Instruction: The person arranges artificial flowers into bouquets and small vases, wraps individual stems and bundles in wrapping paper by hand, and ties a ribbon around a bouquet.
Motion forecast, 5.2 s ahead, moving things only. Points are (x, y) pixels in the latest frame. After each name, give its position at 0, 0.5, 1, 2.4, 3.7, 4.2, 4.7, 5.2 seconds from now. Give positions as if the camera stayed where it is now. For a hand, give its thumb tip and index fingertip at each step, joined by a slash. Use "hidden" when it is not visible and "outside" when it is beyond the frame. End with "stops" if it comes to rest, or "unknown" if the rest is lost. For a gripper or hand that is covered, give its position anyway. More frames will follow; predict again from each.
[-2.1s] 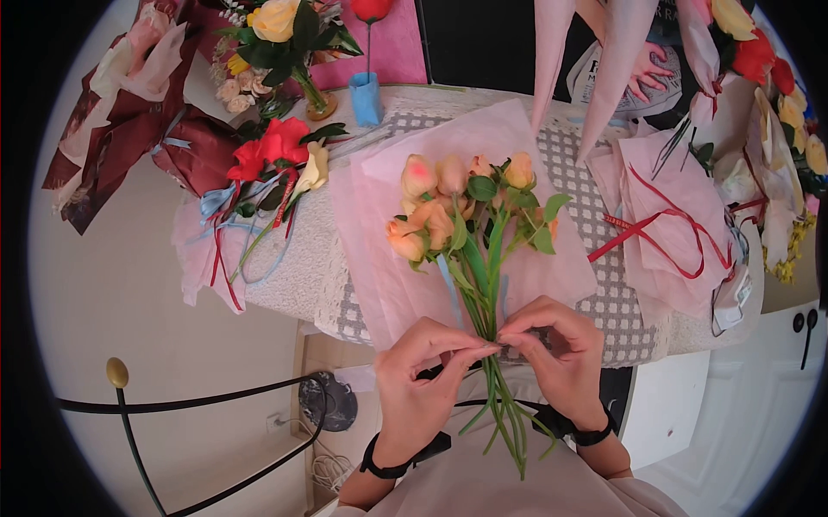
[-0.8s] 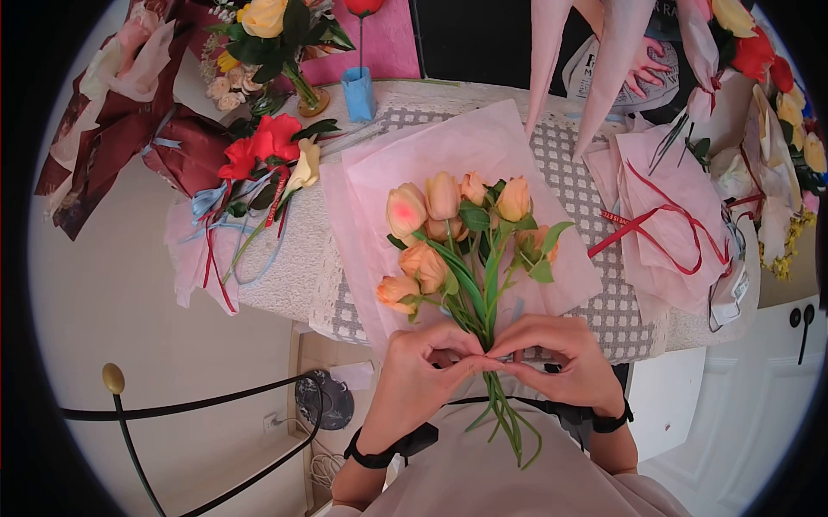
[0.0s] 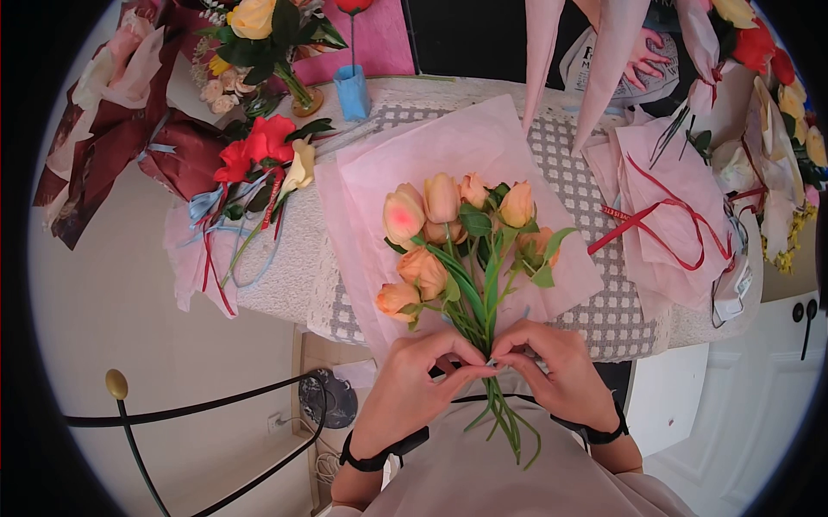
right hand: (505, 359)/(502, 350) (503, 369)/(500, 354) (501, 376)/(495, 356) (511, 387)/(510, 376) (505, 380)/(514, 373) (513, 386)/(512, 371) (508, 381)/(509, 370) (508, 379)/(510, 370)

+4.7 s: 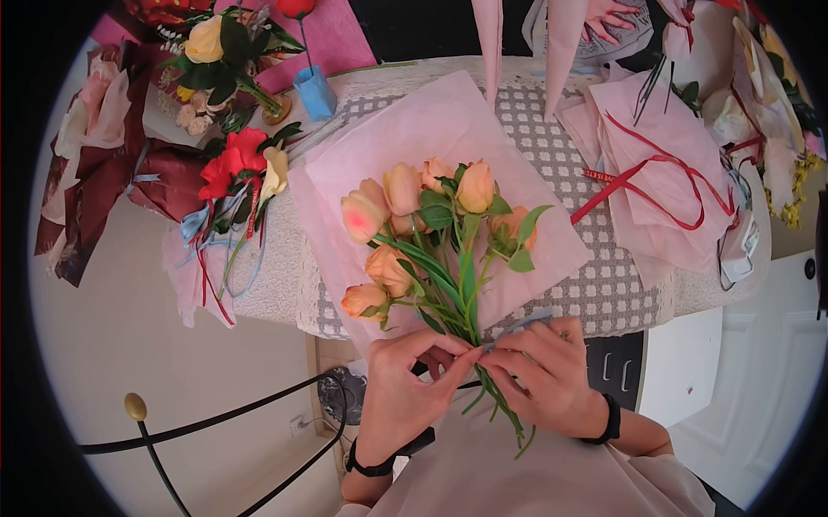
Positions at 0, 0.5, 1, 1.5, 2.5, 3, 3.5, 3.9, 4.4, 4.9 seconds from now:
light blue ribbon: (486, 346) (478, 350) (481, 351) (477, 353) (479, 357) (475, 349) (476, 350) (475, 349) (473, 350) (460, 332)
left hand: (474, 354)/(467, 355) (459, 357)/(468, 338) (466, 359)/(470, 348) (451, 351)/(454, 343) (453, 362)/(465, 348) (447, 356)/(449, 345) (451, 355)/(444, 350) (442, 359)/(441, 356) (440, 361)/(435, 355) (441, 367)/(437, 354)
right hand: (496, 366)/(493, 354) (496, 364)/(494, 354) (496, 363)/(494, 353) (506, 365)/(507, 355) (512, 367)/(504, 356) (516, 355)/(519, 348) (512, 358)/(513, 350) (521, 349)/(529, 345) (515, 352)/(520, 345) (526, 368)/(525, 344)

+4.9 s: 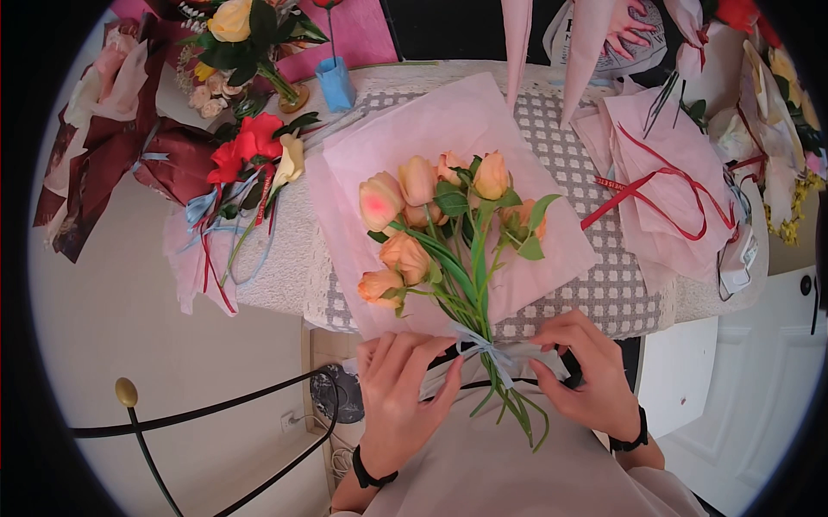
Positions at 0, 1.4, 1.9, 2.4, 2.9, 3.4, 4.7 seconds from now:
bunch of peach roses and tulips: (457, 247) (438, 220) (426, 219) (432, 223) (428, 224) (426, 222) (422, 213)
left hand: (452, 362)/(451, 349) (441, 356)/(433, 332) (435, 347)/(424, 332) (440, 359)/(463, 332) (435, 355)/(467, 323) (429, 353)/(465, 316) (444, 341)/(462, 291)
right hand: (537, 365)/(538, 340) (485, 379)/(472, 344) (480, 376)/(468, 346) (481, 371)/(463, 368) (578, 302)/(591, 262) (521, 269)/(570, 204) (515, 269)/(526, 254)

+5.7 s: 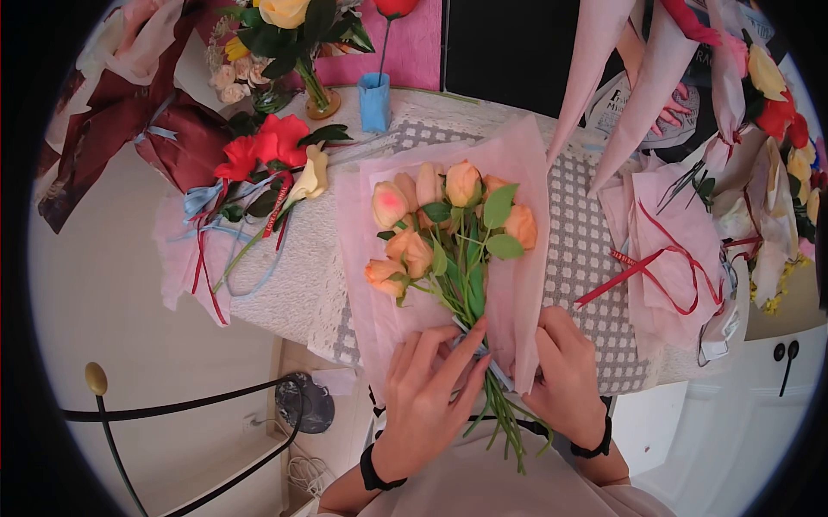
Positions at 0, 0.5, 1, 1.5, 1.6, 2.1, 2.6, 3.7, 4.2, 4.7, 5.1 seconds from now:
left hand: (479, 363)/(485, 322) (477, 363)/(483, 322) (485, 360)/(487, 286) (468, 348)/(478, 269) (463, 351)/(472, 271) (382, 399)/(349, 384) (436, 371)/(419, 353) (454, 378)/(467, 357) (447, 385)/(477, 353) (445, 395)/(484, 354) (461, 394)/(492, 359)
right hand: (520, 361)/(520, 334) (535, 345)/(542, 286) (529, 340)/(523, 278) (514, 355)/(492, 299) (511, 358)/(483, 306) (496, 365)/(460, 331) (483, 369)/(471, 340) (495, 392)/(492, 295) (507, 374)/(504, 286) (502, 361)/(490, 298) (504, 373)/(504, 297)

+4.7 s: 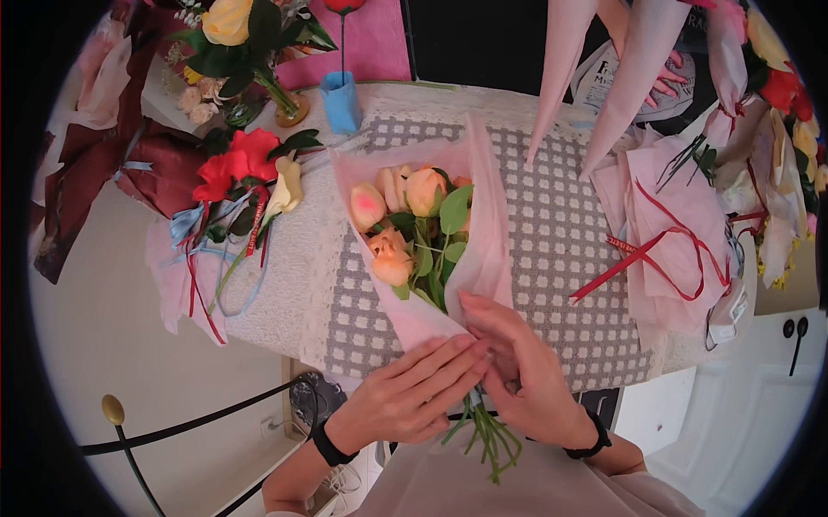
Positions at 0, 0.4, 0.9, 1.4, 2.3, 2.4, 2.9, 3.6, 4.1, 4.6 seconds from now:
bunch of peach roses and tulips: (419, 246) (421, 245) (419, 247) (408, 248) (399, 242) (399, 241) (391, 245) (391, 247) (394, 248) (401, 242)
pink wrapping paper: (433, 258) (434, 256) (434, 258) (428, 257) (422, 255) (422, 254) (418, 253) (414, 259) stops
left hand: (438, 402)/(473, 359) (454, 399)/(483, 363) (448, 390)/(471, 361) (426, 394)/(460, 377) (418, 385)/(441, 370) (420, 389)/(443, 371) (437, 385)/(454, 367) (436, 396)/(459, 386) (444, 409)/(455, 395) (418, 399)/(406, 369)
right hand: (493, 365)/(473, 305) (493, 381)/(486, 306) (499, 356)/(518, 356) (477, 373)/(479, 357) (480, 375)/(481, 370) (483, 380)/(483, 373) (489, 390)/(481, 378) (492, 387)/(471, 364) (450, 387)/(464, 364) (437, 357)/(456, 352)

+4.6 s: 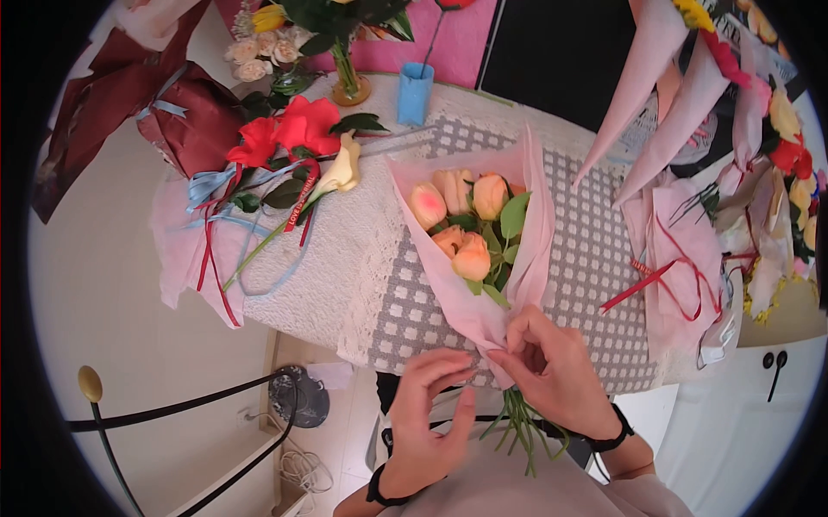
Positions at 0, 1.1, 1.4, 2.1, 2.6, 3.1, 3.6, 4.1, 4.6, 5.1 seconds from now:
bunch of peach roses and tulips: (474, 239) (537, 307) (584, 348) (549, 292) (557, 351) (572, 309) (560, 318) (620, 369) (599, 357) (597, 383)
pink wrapping paper: (480, 256) (536, 269) (599, 281) (558, 243) (574, 276) (576, 253) (567, 256) (640, 307) (618, 319) (619, 333)
left hand: (469, 394)/(466, 363) (554, 410)/(562, 398) (538, 411)/(556, 388) (561, 401)/(546, 426) (533, 446)/(523, 439) (562, 406)/(542, 409) (548, 422)/(536, 416) (571, 467)/(585, 445) (530, 444)/(532, 438) (554, 443)/(550, 432)
right hand: (496, 351)/(517, 347) (550, 428)/(566, 429) (560, 427)/(594, 421) (510, 447)/(499, 448) (526, 436)/(518, 435) (517, 428)/(512, 440) (512, 427)/(506, 433) (584, 462)/(591, 431) (561, 440)/(555, 432) (586, 452)/(575, 444)

